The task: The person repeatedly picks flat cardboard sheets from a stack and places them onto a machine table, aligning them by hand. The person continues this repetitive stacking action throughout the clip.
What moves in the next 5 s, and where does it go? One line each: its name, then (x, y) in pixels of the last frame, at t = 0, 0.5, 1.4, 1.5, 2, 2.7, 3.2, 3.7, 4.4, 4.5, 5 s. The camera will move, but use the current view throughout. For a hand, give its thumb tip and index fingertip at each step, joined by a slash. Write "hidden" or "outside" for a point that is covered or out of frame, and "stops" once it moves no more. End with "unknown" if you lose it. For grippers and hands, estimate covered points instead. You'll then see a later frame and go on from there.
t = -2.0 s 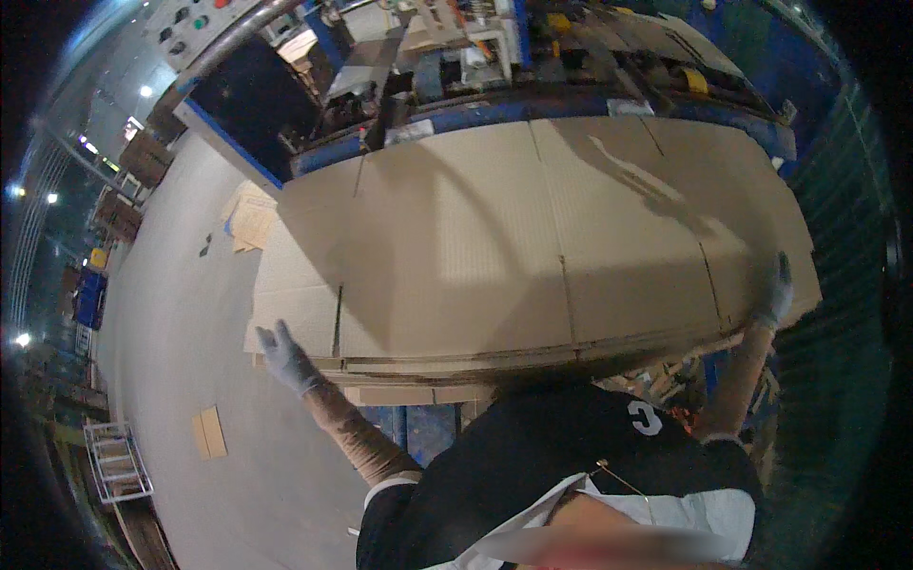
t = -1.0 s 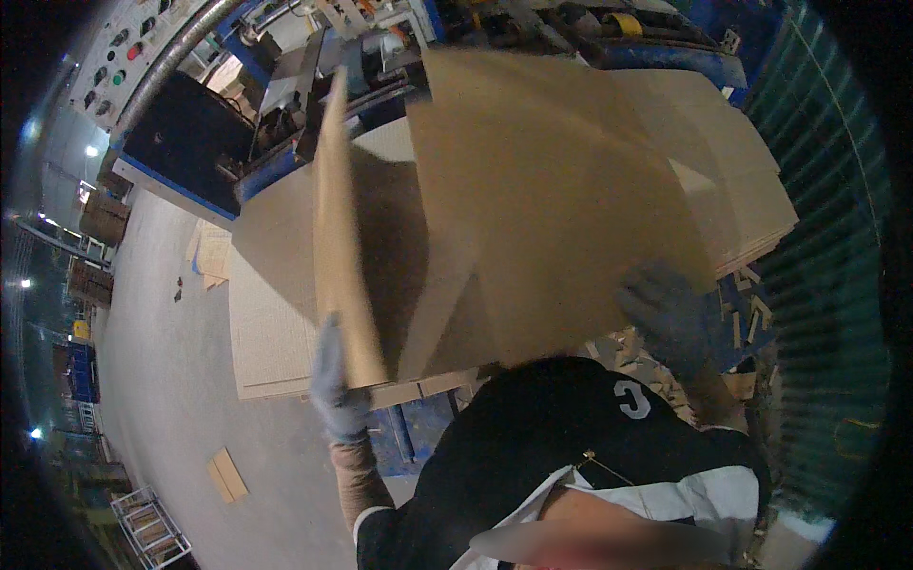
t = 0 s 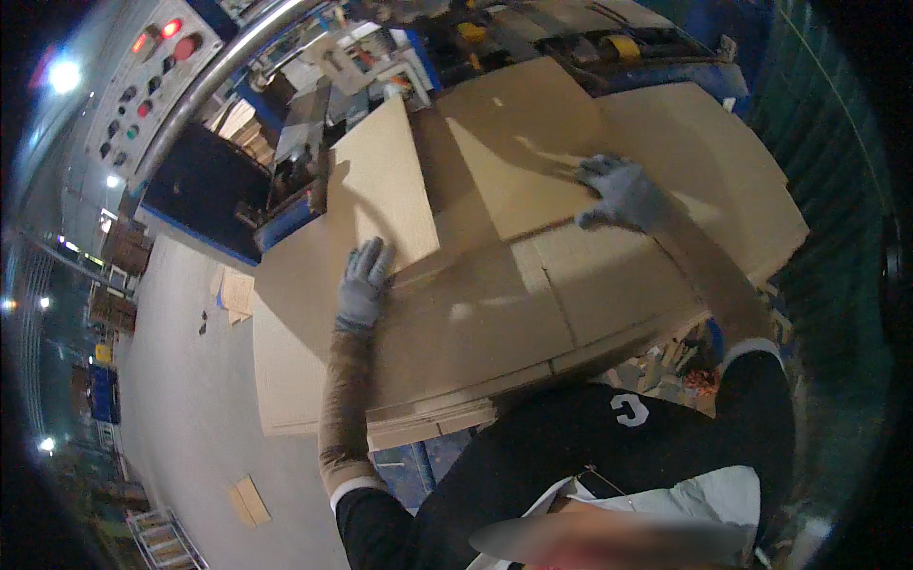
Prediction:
flat cardboard box blank: (471, 171) (478, 111) hidden hidden hidden hidden hidden hidden hidden hidden hidden
flat cardboard box blank: (514, 278) (514, 278) (531, 254) (521, 267) (508, 250) (460, 130) hidden hidden hidden hidden hidden
flat cardboard box blank: hidden hidden hidden hidden (527, 243) (527, 243) (527, 243) (517, 244) (503, 266) (496, 268) (505, 262)
left hand: (390, 270)/(391, 237) (362, 222)/(327, 195) (270, 400)/(267, 387) (286, 406)/(284, 393) (416, 381)/(421, 344) (365, 220)/(347, 202) (256, 401)/(250, 405) (190, 396)/(188, 378) (273, 388)/(268, 375) (281, 398)/(272, 383) (417, 381)/(429, 347)
right hand: (586, 221)/(585, 170) (542, 159)/(546, 146) (793, 216)/(800, 196) (740, 279)/(749, 258) (610, 343)/(592, 320) (553, 164)/(559, 140) (788, 213)/(795, 224) (802, 202)/(800, 195) (775, 188)/(770, 171) (775, 202)/(770, 186) (626, 346)/(609, 319)

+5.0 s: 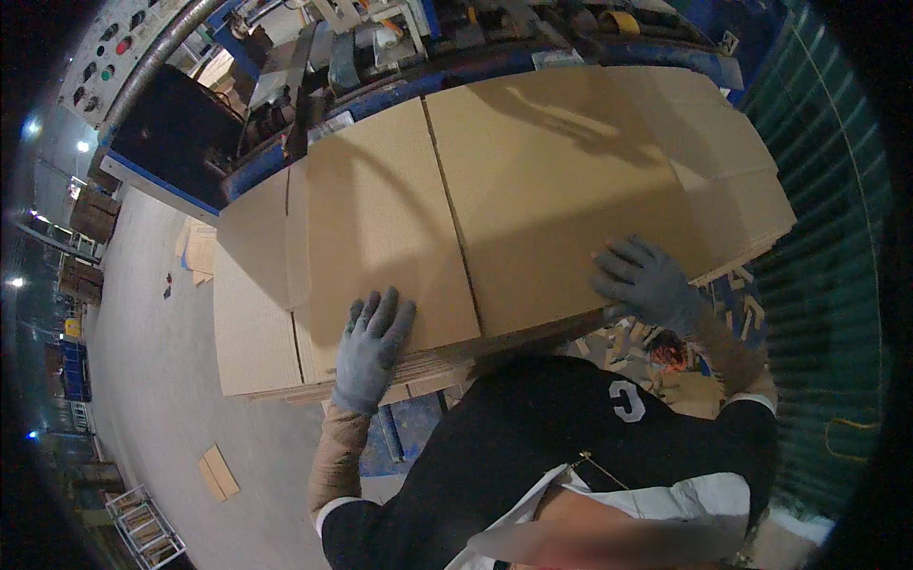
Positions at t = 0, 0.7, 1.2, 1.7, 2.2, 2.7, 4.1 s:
flat cardboard box blank: (492, 214) (451, 89) (481, 10) hidden hidden hidden hidden
flat cardboard box blank: (720, 178) (720, 178) (720, 178) (506, 210) (496, 233) (479, 193) hidden
flat cardboard box blank: hidden hidden hidden hidden (728, 172) (728, 172) (533, 200)
left hand: (393, 337)/(408, 300) (356, 163)/(350, 133) (250, 345)/(235, 354) (193, 374)/(188, 362) (296, 368)/(284, 347) (382, 316)/(392, 269) (216, 380)/(216, 373)
right hand: (612, 309)/(597, 280) (521, 142)/(519, 108) (769, 190)/(774, 200) (787, 193)/(782, 188) (669, 300)/(663, 269) (574, 281)/(563, 241) (775, 204)/(777, 199)

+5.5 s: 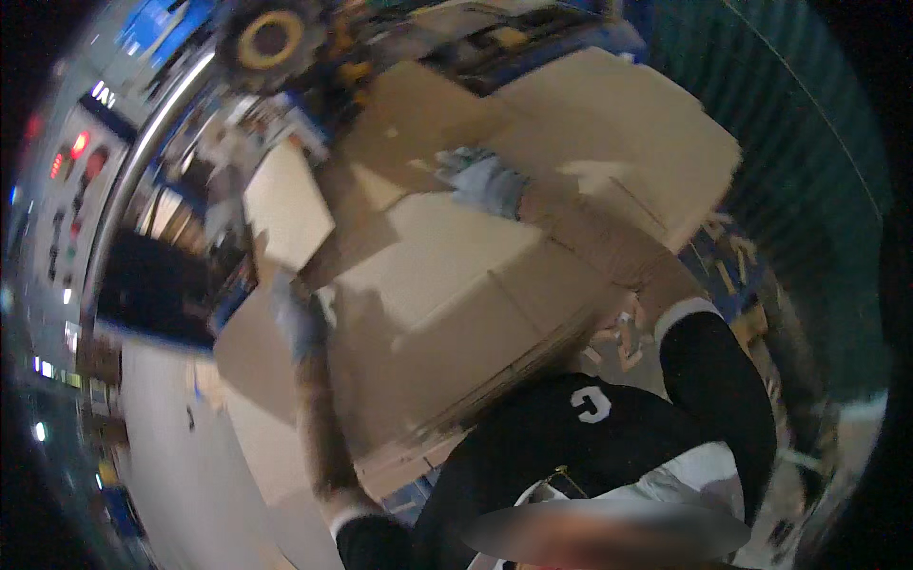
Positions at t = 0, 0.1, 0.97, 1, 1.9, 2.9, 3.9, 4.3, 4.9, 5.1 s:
flat cardboard box blank: (456, 271) (456, 271) (447, 299) (448, 308) (417, 284) (412, 267) (364, 82) hidden hidden hidden
flat cardboard box blank: hidden hidden hidden hidden (471, 244) (471, 244) (471, 244) (471, 244) (436, 312) (448, 293)
left hand: (320, 275)/(301, 254) (302, 308)/(278, 297) (250, 484)/(252, 476) (251, 483)/(252, 475) (347, 413)/(332, 387) (393, 409)/(347, 373) (276, 478)/(272, 490) (260, 488)/(250, 479) (309, 469)/(289, 457) (380, 440)/(368, 408)
right hand: (467, 199)/(456, 167) (487, 187)/(482, 153) (715, 120)/(710, 91) (714, 137)/(711, 109) (567, 211)/(559, 189) (587, 273)/(568, 224) (680, 201)/(698, 182) (686, 173)/(693, 168) (646, 299)/(631, 272) (595, 338)/(567, 329)

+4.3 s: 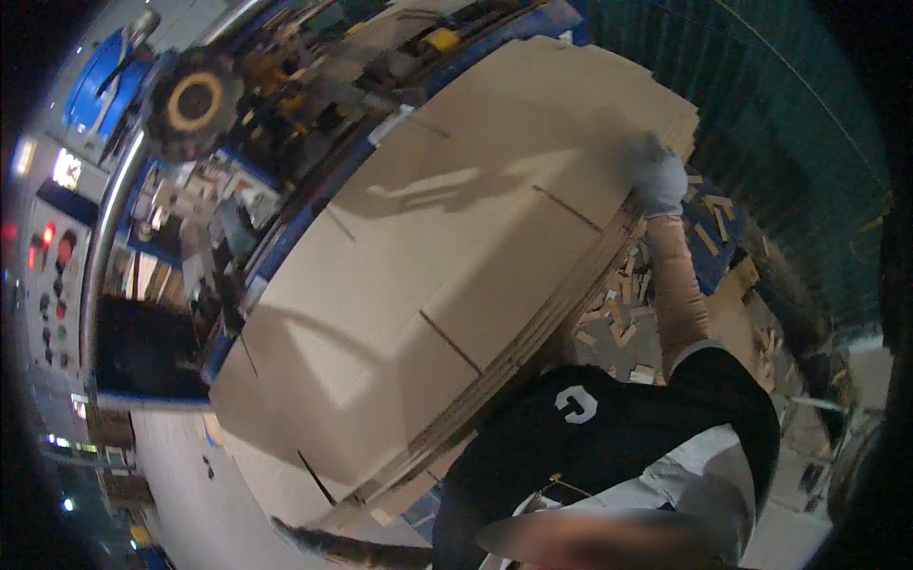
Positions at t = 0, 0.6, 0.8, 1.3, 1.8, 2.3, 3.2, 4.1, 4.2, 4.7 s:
flat cardboard box blank: (428, 256) (402, 333) (414, 310) (368, 261) (329, 227) (314, 156) hidden hidden hidden hidden
flat cardboard box blank: hidden (576, 150) (576, 150) (576, 150) (576, 150) (576, 150) (358, 375) (392, 319) (375, 307) (304, 214)
left hand: (277, 523)/(267, 516) (315, 499)/(294, 490) (375, 462)/(356, 434) (346, 404)/(329, 375) (289, 378)/(250, 371) (281, 480)/(272, 496) (290, 520)/(289, 516) (383, 443)/(376, 414) (362, 432)/(351, 403) (281, 322)/(255, 309)
right hand: (639, 144)/(647, 137) (607, 288)/(585, 264) (567, 332)/(535, 328) (480, 267)/(452, 220) (439, 203)/(432, 190) (506, 145)/(504, 133) (651, 279)/(626, 248) (554, 318)/(522, 320) (526, 305)/(496, 306) (393, 218)/(380, 191)

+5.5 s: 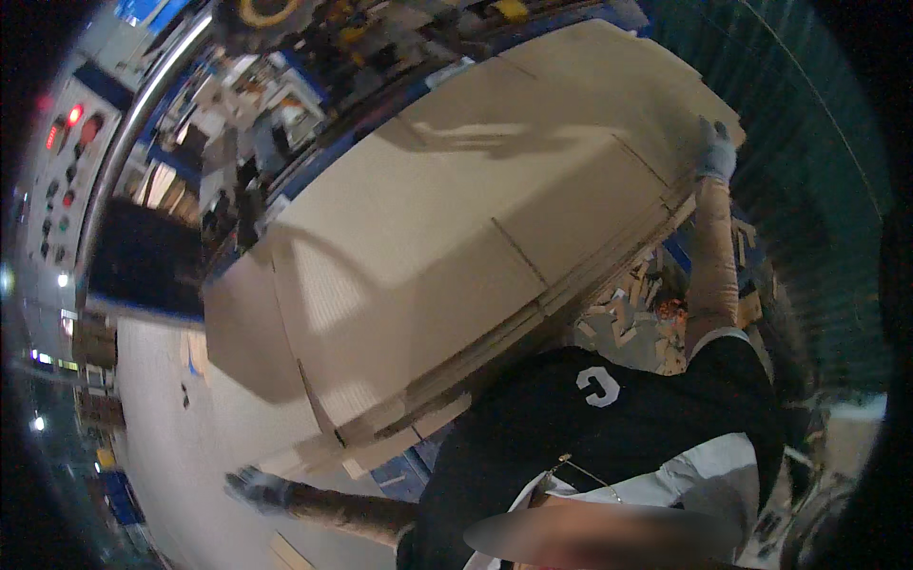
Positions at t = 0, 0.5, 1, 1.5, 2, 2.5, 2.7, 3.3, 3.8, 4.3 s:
flat cardboard box blank: (456, 228) (428, 224) (444, 265) (426, 245) (424, 229) (410, 223) (400, 203) (337, 106) hidden hidden
flat cardboard box blank: hidden hidden (632, 119) (632, 119) (632, 119) (632, 119) (632, 119) (632, 119) (412, 256) (391, 300)
left hand: (230, 482)/(221, 476) (209, 441)/(205, 427) (382, 409)/(379, 374) (353, 380)/(347, 351) (285, 312)/(278, 308) (389, 364)/(354, 328) (351, 342)/(325, 310) (273, 380)/(246, 405) (267, 434)/(258, 451) (278, 442)/(266, 433)
right hand: (697, 125)/(704, 115) (713, 103)/(713, 84) (622, 306)/(599, 290) (574, 168)/(564, 163) (552, 111)/(553, 107) (599, 235)/(578, 184) (570, 205)/(549, 160) (649, 132)/(651, 109) (713, 128)/(719, 122) (684, 201)/(682, 179)

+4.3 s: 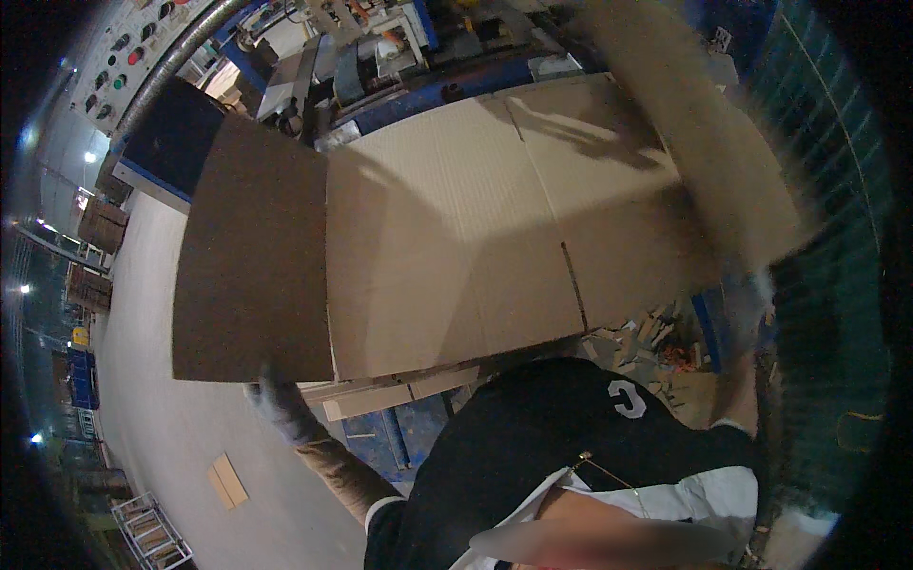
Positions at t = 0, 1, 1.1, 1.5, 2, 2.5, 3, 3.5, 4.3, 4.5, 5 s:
flat cardboard box blank: (499, 228) (480, 171) (474, 158) (447, 109) (321, 70) hidden hidden hidden hidden hidden hidden
flat cardboard box blank: hidden (514, 290) (514, 290) (514, 290) (514, 290) (402, 249) (489, 231) (489, 199) (481, 187) (481, 180) (445, 149)
left hand: (271, 362)/(261, 349) (377, 311)/(382, 271) (377, 295)/(376, 255) (377, 175)/(369, 147) (296, 329)/(274, 361) (237, 341)/(217, 353) (304, 360)/(283, 339) (403, 321)/(413, 288) (331, 245)/(318, 232) (388, 286)/(353, 244) (392, 238)/(381, 203)
right hand: (734, 249)/(737, 230) (621, 259)/(611, 204) (617, 244)/(609, 191) (586, 128)/(578, 109) (616, 119)/(614, 106) (690, 136)/(691, 128) (712, 270)/(714, 248) (629, 274)/(619, 248) (625, 123)/(629, 122) (630, 169)/(634, 140) (620, 195)/(615, 146)

